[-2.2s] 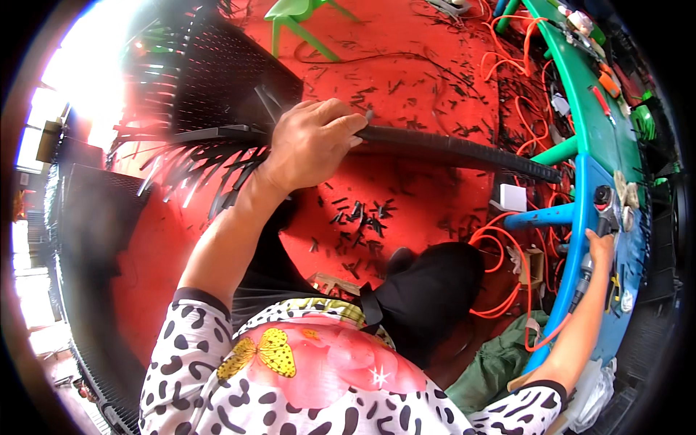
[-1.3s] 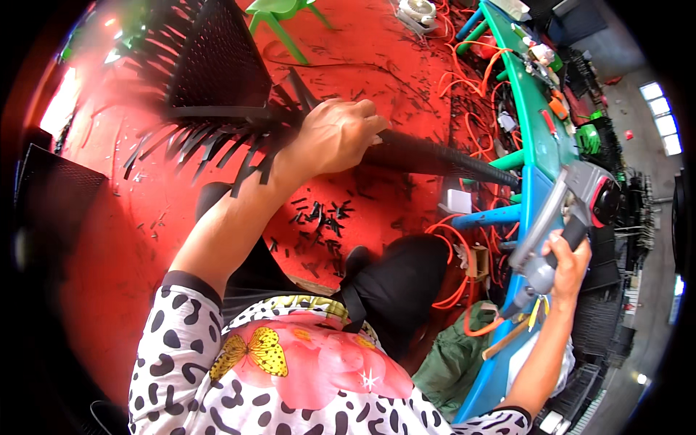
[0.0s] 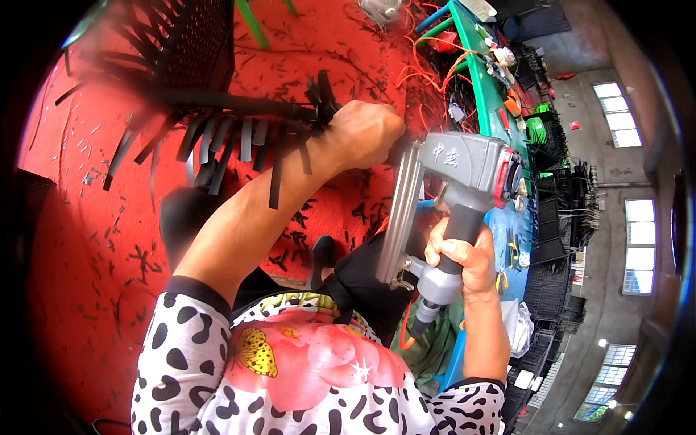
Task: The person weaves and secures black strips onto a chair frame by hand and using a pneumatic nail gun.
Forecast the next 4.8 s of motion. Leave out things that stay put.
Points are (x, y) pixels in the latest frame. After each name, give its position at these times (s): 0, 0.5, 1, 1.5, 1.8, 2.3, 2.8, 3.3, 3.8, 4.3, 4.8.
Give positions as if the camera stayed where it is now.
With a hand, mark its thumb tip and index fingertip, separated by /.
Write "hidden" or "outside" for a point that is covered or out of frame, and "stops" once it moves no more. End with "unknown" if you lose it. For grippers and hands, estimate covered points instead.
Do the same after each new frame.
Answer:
black woven chair frame: (281, 109) (281, 108) (282, 111) (274, 117) (344, 142) (341, 121) (291, 94) (285, 94) (286, 95) (287, 103) (268, 103)
gray pneumatic nail gun: (451, 207) (450, 201) (456, 220) (515, 229) (498, 223) (506, 222) stops
yellow-handled cutting pliers: (501, 281) (501, 281) (501, 281) (501, 281) (501, 281) (501, 281) (518, 272) (527, 209) (477, 154) (466, 148) (512, 243)
left hand: (385, 141)/(387, 137) (381, 138)/(385, 133) (376, 139)/(387, 134) (356, 134)/(369, 122) (335, 135)/(353, 118) (332, 112)/(350, 97) (348, 129)/(365, 111) (361, 109)/(394, 75) (366, 116)/(405, 80) (370, 124)/(409, 91) (382, 139)/(402, 109)
right hand: (444, 243)/(439, 228) (446, 234)/(439, 228) (445, 237)/(439, 236) (498, 223)/(501, 215) (486, 220)/(501, 220) (493, 263)/(509, 262) (506, 270)/(515, 272) (467, 198)/(485, 170) (422, 160)/(435, 129) (430, 150)/(431, 123) (494, 237)/(508, 230)

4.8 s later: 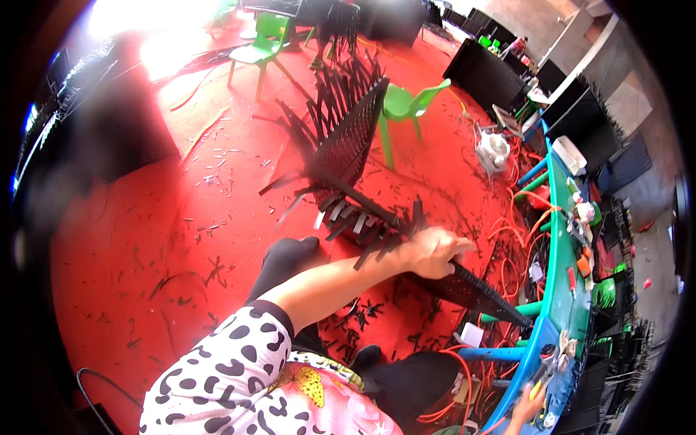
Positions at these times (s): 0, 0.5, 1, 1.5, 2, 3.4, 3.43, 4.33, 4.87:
black woven chair frame: (375, 212) (368, 214) (362, 215) (363, 215) (360, 216) (359, 216) (360, 215) (356, 224) (366, 215)
yellow-handled cutting pliers: (537, 388) (532, 416) stops
left hand: (447, 267)/(469, 247) (442, 270)/(460, 251) (443, 274)/(458, 261) (441, 277)/(458, 260) (440, 277)/(459, 259) (440, 278)/(458, 260) (440, 279)/(458, 261) (435, 295)/(453, 279) (394, 351)/(408, 343)
right hand: (525, 386)/(542, 381) (493, 367)/(506, 354) (450, 361)/(461, 347) (444, 339)/(454, 325) (445, 338)/(454, 326) (475, 307)/(491, 292) (474, 307)/(491, 291) (462, 299)/(478, 284) (465, 285)/(481, 272)

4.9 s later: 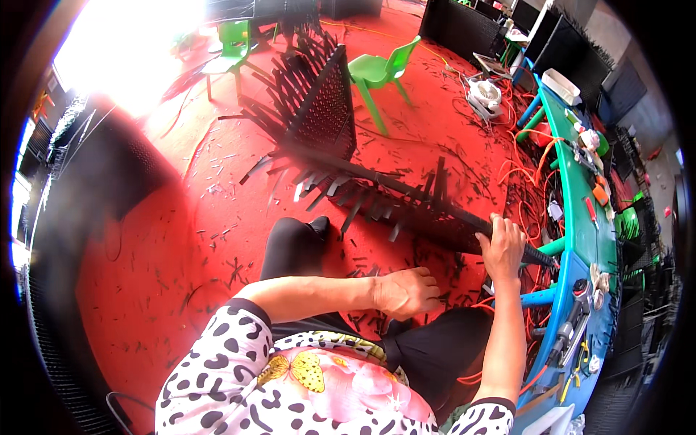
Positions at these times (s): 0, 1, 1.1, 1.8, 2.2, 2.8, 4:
black woven chair frame: (364, 179) (365, 179) (366, 179) (366, 188) (349, 171) (353, 202) (351, 204)
left hand: (418, 312)/(431, 301) (393, 303)/(402, 295) (391, 298)/(401, 291) (353, 215)/(363, 187) (369, 198)/(384, 170) (350, 191)/(352, 177) (434, 298)/(446, 288)
right hand: (481, 232)/(494, 214) (479, 230)/(493, 212) (479, 230)/(493, 212) (477, 236)/(490, 218) (475, 237)/(489, 220) (468, 249)/(484, 227) (441, 216)/(449, 224)

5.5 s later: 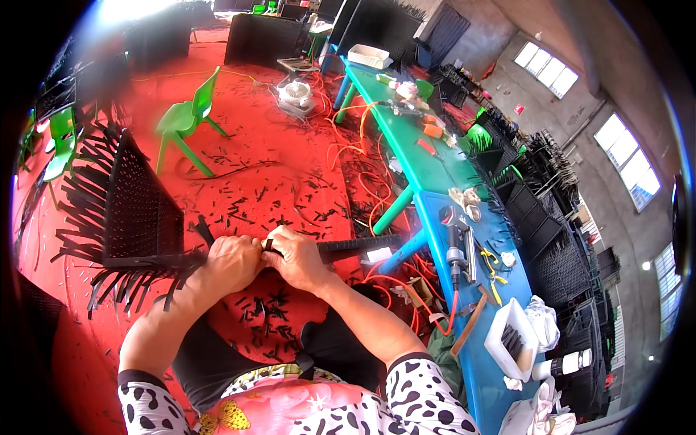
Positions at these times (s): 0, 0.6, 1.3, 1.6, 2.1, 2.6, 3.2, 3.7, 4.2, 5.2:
black woven chair frame: (196, 256) (181, 271) (186, 285) (182, 283) (185, 287) (194, 291) (194, 291) (197, 293) (191, 299) (197, 305)
left hand: (264, 259)/(251, 251) (258, 275)/(249, 264) (276, 282)/(271, 276) (278, 283)/(268, 277) (281, 277)/(273, 280) (273, 284)/(267, 280) (281, 291)/(263, 282) (286, 297)/(270, 285) (286, 297)/(269, 291) (278, 321)/(267, 302)
right hand: (263, 254)/(268, 244) (259, 264)/(262, 257) (281, 280)/(284, 275) (278, 278)/(282, 273) (290, 282)/(294, 279) (293, 294)/(293, 288) (295, 284)/(289, 290) (299, 290)/(298, 300) (276, 258)/(286, 271) (260, 275)/(273, 274)

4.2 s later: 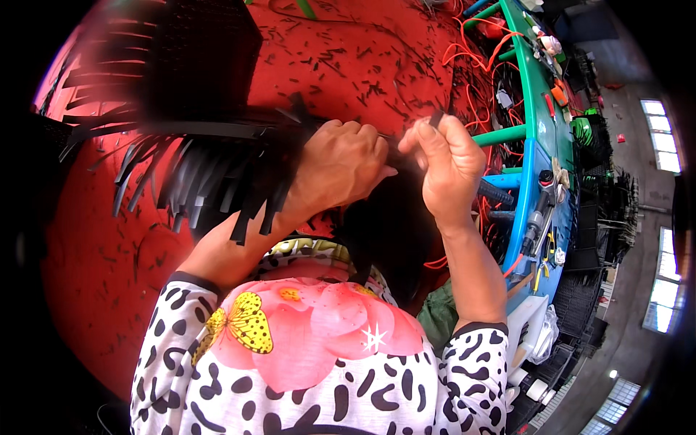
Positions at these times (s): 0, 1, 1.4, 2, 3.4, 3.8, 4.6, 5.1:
black woven chair frame: (256, 128) (265, 138) (274, 121) (269, 62) (270, 68) (273, 56) (282, 44) (290, 44)
left hand: (385, 169)/(369, 152) (364, 195)/(365, 166) (366, 178)/(383, 152) (379, 106)/(381, 83) (402, 111)/(390, 93) (378, 91)/(408, 88) (383, 81)/(406, 75) (383, 77)/(413, 71)
right hand: (419, 118)/(421, 141) (360, 129)/(374, 135) (366, 115)/(379, 125) (440, 42)/(434, 67) (375, 52)/(388, 61) (381, 64)/(377, 65) (407, 62)/(391, 54) (401, 75)/(384, 69)

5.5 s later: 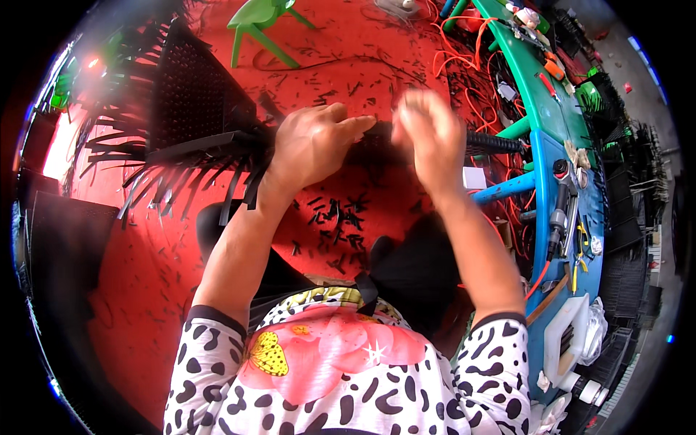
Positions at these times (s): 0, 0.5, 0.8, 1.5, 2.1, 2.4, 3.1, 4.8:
black woven chair frame: (250, 130) (255, 126) (252, 127) (253, 140) (256, 151) (256, 164) (258, 195) (320, 109)
left hand: (351, 130)/(369, 115) (345, 124)/(365, 111) (348, 129)/(365, 112) (351, 142)/(357, 124) (353, 154)/(358, 136) (354, 170)/(353, 153) (353, 212)/(352, 203) (343, 79)/(338, 79)
right hand: (397, 108)/(388, 106) (350, 134)/(340, 143) (363, 158)/(358, 165) (359, 161)/(353, 168) (368, 167)/(370, 187) (369, 172)/(374, 196) (366, 210)/(374, 234) (402, 110)/(407, 78)

